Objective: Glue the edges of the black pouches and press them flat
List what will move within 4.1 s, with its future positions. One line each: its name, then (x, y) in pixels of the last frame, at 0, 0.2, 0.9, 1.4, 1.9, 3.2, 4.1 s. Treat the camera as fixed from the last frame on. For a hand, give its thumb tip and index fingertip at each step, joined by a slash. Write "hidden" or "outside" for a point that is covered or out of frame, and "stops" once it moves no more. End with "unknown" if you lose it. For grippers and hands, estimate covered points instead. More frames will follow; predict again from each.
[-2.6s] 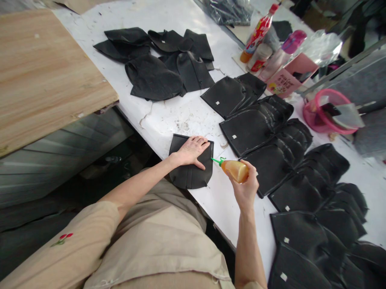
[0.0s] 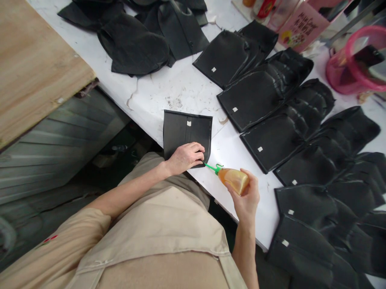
glue bottle with green nozzle: (233, 180) (232, 176) (245, 179) (235, 180) (236, 182) (229, 182) (224, 184)
left hand: (203, 162)/(201, 160) (203, 162)/(201, 161) (209, 155)/(207, 152) (208, 153)/(208, 152) (209, 152)/(208, 152) (196, 163)/(200, 150) (196, 156)/(202, 148)
right hand: (226, 181)/(240, 170) (226, 178)/(240, 168) (238, 180)/(255, 172) (227, 180)/(245, 172) (228, 182)/(245, 174) (221, 183)/(237, 174) (217, 186)/(232, 177)

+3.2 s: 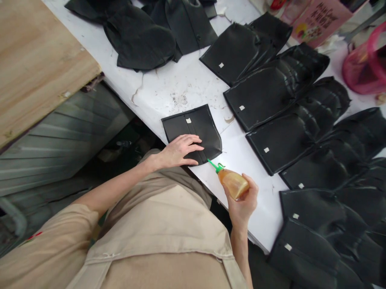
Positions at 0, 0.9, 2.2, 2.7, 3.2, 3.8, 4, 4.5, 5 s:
glue bottle with green nozzle: (233, 183) (227, 184) (223, 181) hidden hidden (245, 190) (238, 189) (233, 185) (229, 185)
left hand: (200, 162)/(204, 149) (200, 155)/(206, 147) (199, 151)/(206, 145) (199, 147)/(207, 143) (199, 150)/(205, 143) (202, 157)/(206, 144) (203, 157)/(206, 145) (208, 158)/(209, 147) (209, 158)/(211, 148)
right hand: (225, 184)/(242, 175) (220, 186)/(237, 177) (218, 183)/(231, 173) unknown

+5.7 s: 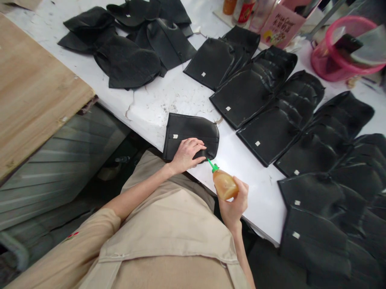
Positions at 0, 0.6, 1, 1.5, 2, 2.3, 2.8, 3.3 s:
glue bottle with green nozzle: (224, 184) (217, 184) (212, 181) (201, 175) (189, 171) (188, 168) (251, 159) (257, 157)
left hand: (205, 158)/(206, 150) (202, 153)/(205, 150) (179, 140)/(183, 138) (169, 143)/(168, 137) (168, 142)/(168, 136) (168, 142)/(168, 137) (169, 139)/(166, 138) (168, 134)/(163, 138)
right hand: (222, 185)/(236, 177) (213, 185)/(226, 176) (206, 183)/(218, 172) (197, 178)/(207, 165) (185, 174)/(194, 161) (182, 172)/(193, 159) (257, 161)/(251, 152) (259, 156)/(256, 153)

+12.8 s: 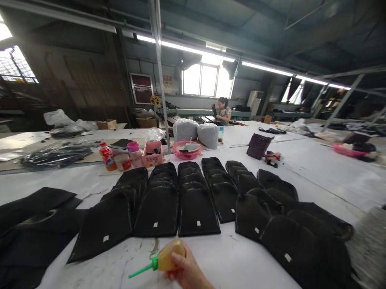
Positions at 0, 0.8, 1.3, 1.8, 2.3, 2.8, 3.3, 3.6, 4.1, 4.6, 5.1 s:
glue bottle with green nozzle: (170, 254) (170, 253) (169, 254) (174, 249) (176, 244) (171, 252) outside outside (155, 269) (164, 253) (153, 254)
right hand: (172, 254)/(170, 246) (169, 253)/(168, 245) (167, 255)/(167, 247) (173, 249)/(172, 243) (176, 245)/(176, 239) (170, 254)/(171, 245) outside/(137, 283) outside/(139, 283) (152, 272)/(156, 260) (160, 262)/(168, 236) (146, 265)/(154, 236)

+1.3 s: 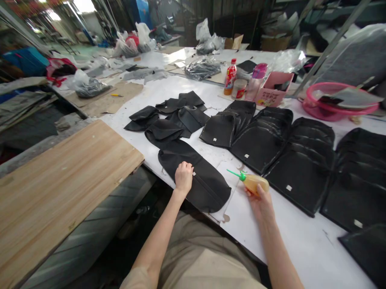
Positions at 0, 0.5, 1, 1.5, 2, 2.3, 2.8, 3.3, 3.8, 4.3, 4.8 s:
glue bottle with green nozzle: (255, 184) (260, 185) (263, 184) (258, 184) (230, 183) (230, 182) (245, 182) (254, 180) (246, 173) stops
black pouch with white sticker: (195, 177) (206, 177) (212, 195) stops
left hand: (192, 168)/(192, 169) (186, 163)/(187, 164) (211, 169)/(209, 169) (203, 176)/(201, 174) (207, 214)/(204, 214) (201, 216)/(198, 211) (215, 235)/(212, 237) (219, 182)/(220, 176) (223, 181)/(220, 169) stops
right hand: (256, 183)/(254, 179) (262, 184)/(258, 180) (266, 185)/(262, 181) (260, 185)/(258, 180) (229, 182)/(231, 178) (229, 182)/(231, 178) (245, 182)/(245, 178) (250, 182)/(260, 173) (240, 174)/(251, 164) (239, 174)/(247, 162) (239, 173)/(247, 162)

